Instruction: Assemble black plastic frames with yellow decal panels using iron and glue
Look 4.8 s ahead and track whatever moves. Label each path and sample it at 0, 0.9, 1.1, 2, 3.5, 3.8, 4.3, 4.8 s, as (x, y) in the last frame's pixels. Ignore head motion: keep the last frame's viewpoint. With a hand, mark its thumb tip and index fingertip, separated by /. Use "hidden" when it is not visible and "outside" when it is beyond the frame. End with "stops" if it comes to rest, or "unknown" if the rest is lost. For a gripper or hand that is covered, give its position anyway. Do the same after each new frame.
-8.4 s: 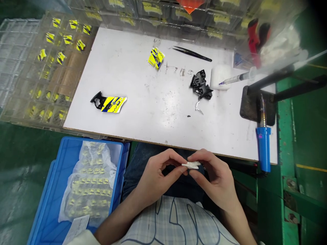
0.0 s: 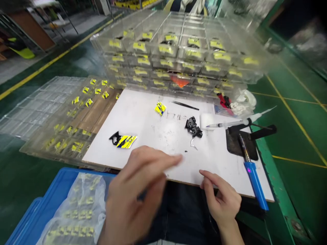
black plastic frame: (192, 125) (192, 125) (192, 125) (193, 124) (215, 158) (214, 163) (190, 164) (190, 165)
yellow decal panel with white back: (159, 108) (159, 108) (159, 108) (159, 108) (160, 105) (184, 134) (190, 151) (190, 154)
left hand: (157, 172)/(174, 162) (132, 143)/(128, 132) (129, 144)/(127, 128) (188, 123)/(193, 124) (156, 101)/(159, 101) (180, 133)/(177, 130) (182, 155)/(186, 154) (180, 157)/(185, 156)
right hand: (207, 177)/(201, 173) (202, 167)/(199, 163) (205, 166)/(202, 161) (207, 168)/(203, 163) (213, 158)/(207, 157) (208, 163)/(213, 156) (189, 170)/(199, 173) (188, 172)/(194, 177)

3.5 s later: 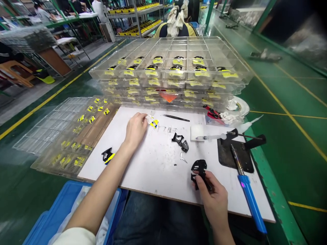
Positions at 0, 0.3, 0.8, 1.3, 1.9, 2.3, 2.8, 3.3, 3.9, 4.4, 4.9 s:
blue soldering iron: (245, 184) (245, 184) (245, 184) (245, 184) (245, 184) (245, 184) (245, 184) (245, 184) (245, 184) (245, 184) (250, 189)
black plastic frame: (200, 174) (198, 180) (175, 181) (173, 182) (178, 188) (180, 189) (173, 190) (166, 190) (172, 196) (173, 199) (167, 199)
yellow decal panel with white back: (151, 121) (168, 149) (173, 167) (174, 170) (178, 181) (179, 183) (175, 184) (170, 185) (172, 189) (171, 186) (163, 179)
left hand: (145, 118)/(149, 117) (163, 150)/(162, 146) (165, 172)/(170, 171) (164, 174)/(167, 173) (172, 186)/(176, 182) (171, 186)/(174, 187) unknown
right hand: (197, 174)/(193, 173) (192, 180)/(198, 171) (174, 187)/(183, 191) (173, 190)/(178, 196) (185, 182)/(184, 179) (183, 183)/(182, 182) unknown

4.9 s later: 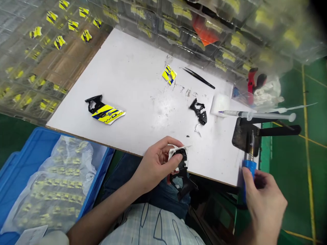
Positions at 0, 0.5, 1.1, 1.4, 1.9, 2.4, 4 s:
blue soldering iron: (249, 169) (246, 175) (240, 186) (240, 186) (240, 187) (256, 196) (278, 186)
left hand: (183, 155)/(182, 150) (182, 159)/(185, 156) (183, 160)/(186, 157) (183, 160)/(187, 158) (184, 160)/(187, 158) (184, 161)/(187, 158) (183, 157)/(184, 154)

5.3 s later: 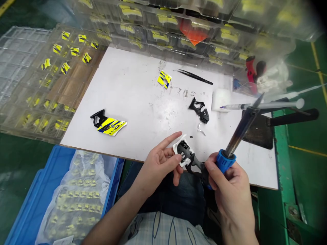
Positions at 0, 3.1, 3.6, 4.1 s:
blue soldering iron: (225, 161) hidden hidden (272, 158)
black plastic frame: (192, 161) (187, 166) stops
left hand: (184, 154)/(181, 133) (181, 153)/(187, 138) (181, 153)/(187, 138) (177, 150)/(186, 138)

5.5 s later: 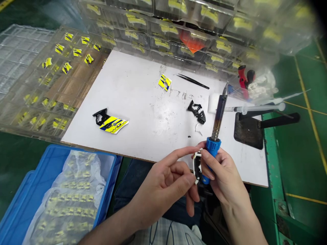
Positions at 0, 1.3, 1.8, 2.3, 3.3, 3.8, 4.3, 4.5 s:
blue soldering iron: (213, 146) (218, 152) (235, 185) (223, 179) (221, 179) (230, 178) (240, 176) (215, 170)
black plastic frame: (198, 170) (193, 177) (182, 161) (181, 161) (182, 160) (182, 165) (189, 169) (192, 165)
yellow decal panel with white back: (196, 162) (192, 162) (175, 148) (175, 149) (176, 148) (176, 146) (180, 147) (186, 153)
left hand: (200, 171)/(203, 149) (186, 168)/(174, 183) (173, 159)/(165, 174) (174, 159)/(167, 174) (175, 159)/(166, 174) (174, 152)/(167, 168) (181, 158)/(173, 175) (189, 171)/(179, 187)
right hand: (200, 148)/(196, 150) (206, 153)/(201, 154) (230, 187)/(225, 181) (217, 183)/(216, 180) (218, 184)/(216, 181) unknown

